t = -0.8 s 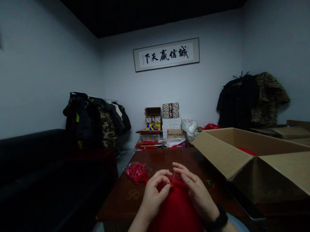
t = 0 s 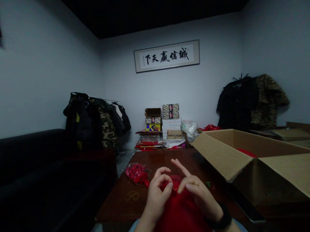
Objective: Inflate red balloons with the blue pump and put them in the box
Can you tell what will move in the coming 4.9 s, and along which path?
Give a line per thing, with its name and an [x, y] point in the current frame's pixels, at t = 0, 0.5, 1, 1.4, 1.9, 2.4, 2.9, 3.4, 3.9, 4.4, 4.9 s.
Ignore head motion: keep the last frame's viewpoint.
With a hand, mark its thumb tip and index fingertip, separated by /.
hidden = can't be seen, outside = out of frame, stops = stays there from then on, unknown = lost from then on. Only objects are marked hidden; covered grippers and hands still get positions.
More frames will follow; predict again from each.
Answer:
inflated red balloon: [178, 208] [177, 210] [178, 211] [177, 206] [175, 206] [184, 211] [180, 202] [174, 187] [177, 174] [181, 167] [182, 148]
thin yellow rubber band: [175, 189] [176, 180] [175, 186] hidden hidden hidden hidden hidden hidden hidden hidden
left hand: [171, 183]/[172, 188] [178, 191]/[177, 194] [172, 186]/[172, 189] [174, 186]/[174, 187] [169, 191]/[181, 190] [175, 198]/[179, 202] [168, 189]/[176, 191] [165, 166]/[172, 166] [169, 157]/[173, 156] [179, 156]/[180, 149] [185, 150]/[185, 147]
right hand: [184, 185]/[178, 194] [178, 176]/[174, 171] [176, 194]/[173, 182] [174, 191]/[172, 187] [178, 193]/[177, 191] [176, 201]/[168, 189] [173, 193]/[174, 190] [174, 166]/[173, 165] [173, 156]/[173, 156] [182, 152]/[179, 150] [190, 149]/[186, 147]

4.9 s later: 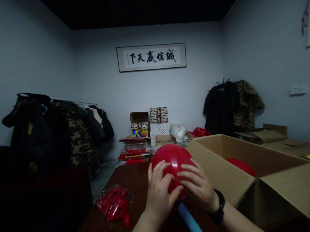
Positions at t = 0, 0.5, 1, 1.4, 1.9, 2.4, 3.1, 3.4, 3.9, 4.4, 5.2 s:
inflated red balloon: [172, 170] [178, 164] [194, 147] [205, 144] [235, 147] [243, 150] [251, 153] stops
left hand: [177, 186]/[176, 182] [193, 177]/[197, 177] [217, 164]/[221, 164] [234, 163]/[236, 162] [244, 164]/[245, 161] [237, 163]/[239, 156] [228, 172]/[229, 161] [207, 186]/[208, 172] [164, 224]/[166, 205] outside/[136, 224] [128, 224]/[132, 224]
right hand: [184, 186]/[179, 183] [199, 174]/[195, 169] [223, 161]/[220, 156] [239, 159]/[234, 150] [256, 161]/[246, 149] [259, 161]/[251, 149] [237, 172]/[235, 156] [211, 188]/[206, 170] [175, 216]/[170, 197] outside/[151, 223] outside/[138, 221]

